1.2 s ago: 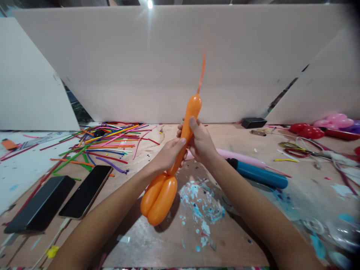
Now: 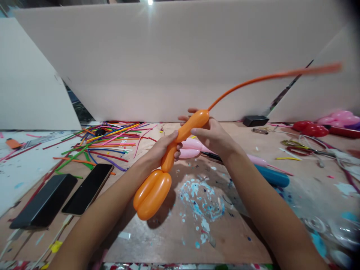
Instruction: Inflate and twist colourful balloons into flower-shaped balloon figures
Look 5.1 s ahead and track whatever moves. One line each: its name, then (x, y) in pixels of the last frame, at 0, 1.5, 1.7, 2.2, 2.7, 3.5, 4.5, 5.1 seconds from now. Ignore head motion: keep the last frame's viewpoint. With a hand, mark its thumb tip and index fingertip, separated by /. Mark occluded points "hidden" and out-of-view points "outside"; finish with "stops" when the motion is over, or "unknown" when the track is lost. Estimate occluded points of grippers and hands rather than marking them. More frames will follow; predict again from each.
orange twisted balloon: (169, 157) (185, 122) (168, 122) (174, 131) (173, 134) (169, 131) (202, 124) (211, 94)
pink twisted balloon: (201, 149) (201, 149) (201, 149) (201, 149) (201, 149) (201, 149) (201, 149) (167, 108)
left hand: (180, 131)/(183, 138) (177, 134)/(173, 126) (165, 126)/(159, 124) (165, 144)/(169, 138) (167, 140)/(166, 143) (169, 141)/(169, 135) (201, 159)/(198, 158) (173, 107)/(175, 108)
right hand: (191, 126)/(189, 113) (188, 123)/(193, 121) (176, 132)/(180, 131) (181, 136)/(181, 131) (176, 137)/(177, 132) (170, 136)/(175, 137) (210, 125)/(211, 132) (223, 107)/(214, 115)

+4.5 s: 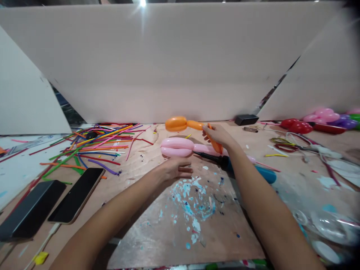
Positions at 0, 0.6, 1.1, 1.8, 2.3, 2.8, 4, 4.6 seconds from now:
orange twisted balloon: (193, 124) (199, 95) (160, 114) (161, 125) (155, 120) (159, 131) (153, 124) (161, 117)
pink twisted balloon: (195, 149) (156, 110) (176, 97) (179, 102) (177, 95) (183, 86) (177, 96) (191, 85)
left hand: (192, 159)/(189, 159) (164, 109)/(165, 110) (178, 125)/(175, 119) (178, 121)/(177, 127) (171, 118)/(172, 124) (175, 133)/(169, 128) (172, 125)/(175, 131) (174, 124)/(163, 127)
right hand: (201, 126)/(202, 132) (210, 108)/(203, 116) (184, 127)/(184, 131) (178, 135)/(174, 125) (181, 128)/(179, 131) (177, 133)/(174, 120) (180, 125)/(175, 128) (183, 113)/(181, 122)

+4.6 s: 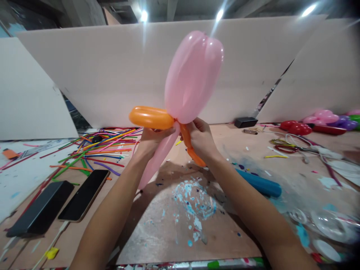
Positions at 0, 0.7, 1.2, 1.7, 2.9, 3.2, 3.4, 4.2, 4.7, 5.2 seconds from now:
orange twisted balloon: (163, 121) (159, 119) (176, 125) hidden (172, 118) (155, 132) (145, 137) (174, 130) (166, 123) (155, 117)
pink twisted balloon: (187, 94) (169, 91) (170, 84) (176, 105) (180, 104) (167, 97) (157, 92) (168, 90) (148, 76) (134, 76)
left hand: (174, 126)/(164, 129) (165, 129)/(157, 107) (170, 124)/(164, 114) (169, 135)/(164, 116) (176, 132)/(172, 125) unknown
right hand: (182, 116)/(181, 125) (165, 124)/(162, 121) (172, 123)/(172, 122) (171, 131)/(174, 130) (181, 127)/(182, 121) (174, 132)/(170, 128) (166, 133)/(167, 128) (170, 137)/(173, 125) (176, 140)/(173, 135) (172, 138)/(169, 133)

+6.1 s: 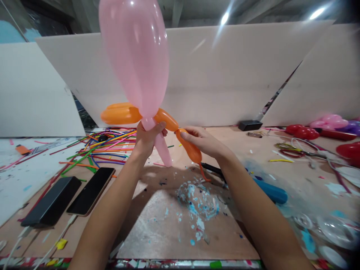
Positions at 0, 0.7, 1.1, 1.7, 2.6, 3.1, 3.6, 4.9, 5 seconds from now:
orange twisted balloon: (163, 119) (165, 121) (158, 119) (158, 125) (168, 115) (171, 117) (176, 121) (157, 124) (156, 124)
pink twisted balloon: (141, 73) (163, 84) (175, 87) (174, 76) (136, 81) (147, 88) (155, 101) (185, 91) (187, 90)
left hand: (166, 122)/(161, 124) (171, 126)/(165, 125) (172, 137)/(171, 132) (156, 130)/(159, 119) (164, 118)/(158, 117) (170, 121)/(163, 122) (174, 123)/(169, 126) unknown
right hand: (179, 134)/(178, 135) (178, 132)/(175, 132) (180, 139)/(183, 130) (182, 142)/(180, 129) (195, 123)/(198, 114) (200, 116)/(203, 106) (203, 115)/(207, 105) (190, 140)/(176, 124) (188, 140)/(175, 123)

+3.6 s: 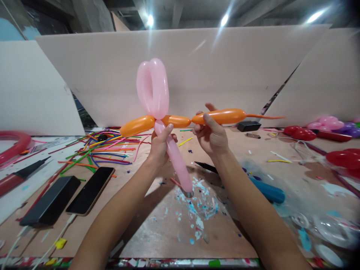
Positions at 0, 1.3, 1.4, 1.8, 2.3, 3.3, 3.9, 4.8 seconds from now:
orange twisted balloon: (177, 121) (157, 124) (156, 124) (152, 120) (151, 119) (151, 120) (149, 119) (163, 132)
pink twisted balloon: (156, 101) (185, 91) (188, 90) (184, 83) (179, 80) (184, 79) (184, 88) (249, 174)
right hand: (204, 115)/(207, 106) (190, 140)/(176, 124) (188, 140)/(175, 123) (174, 145)/(170, 122) (172, 147)/(171, 118) (168, 148)/(178, 120) (170, 143)/(180, 120) (179, 127)/(189, 126)

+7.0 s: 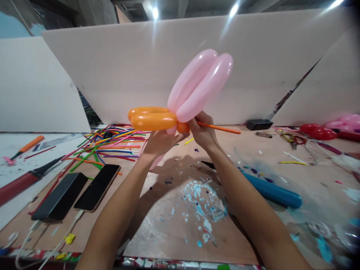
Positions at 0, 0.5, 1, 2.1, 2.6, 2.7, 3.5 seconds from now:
orange twisted balloon: (162, 120) (211, 127) (195, 142) (195, 134) (191, 131) (192, 129) (186, 137)
pink twisted balloon: (195, 92) (192, 82) (181, 117) (184, 112) (217, 104) (220, 104) (217, 109)
right hand: (186, 115)/(192, 126) (205, 121)/(205, 124) (191, 132)/(187, 135) (183, 133)/(187, 123) (229, 105)/(213, 100) (233, 104)/(216, 99) (218, 120)/(219, 109)

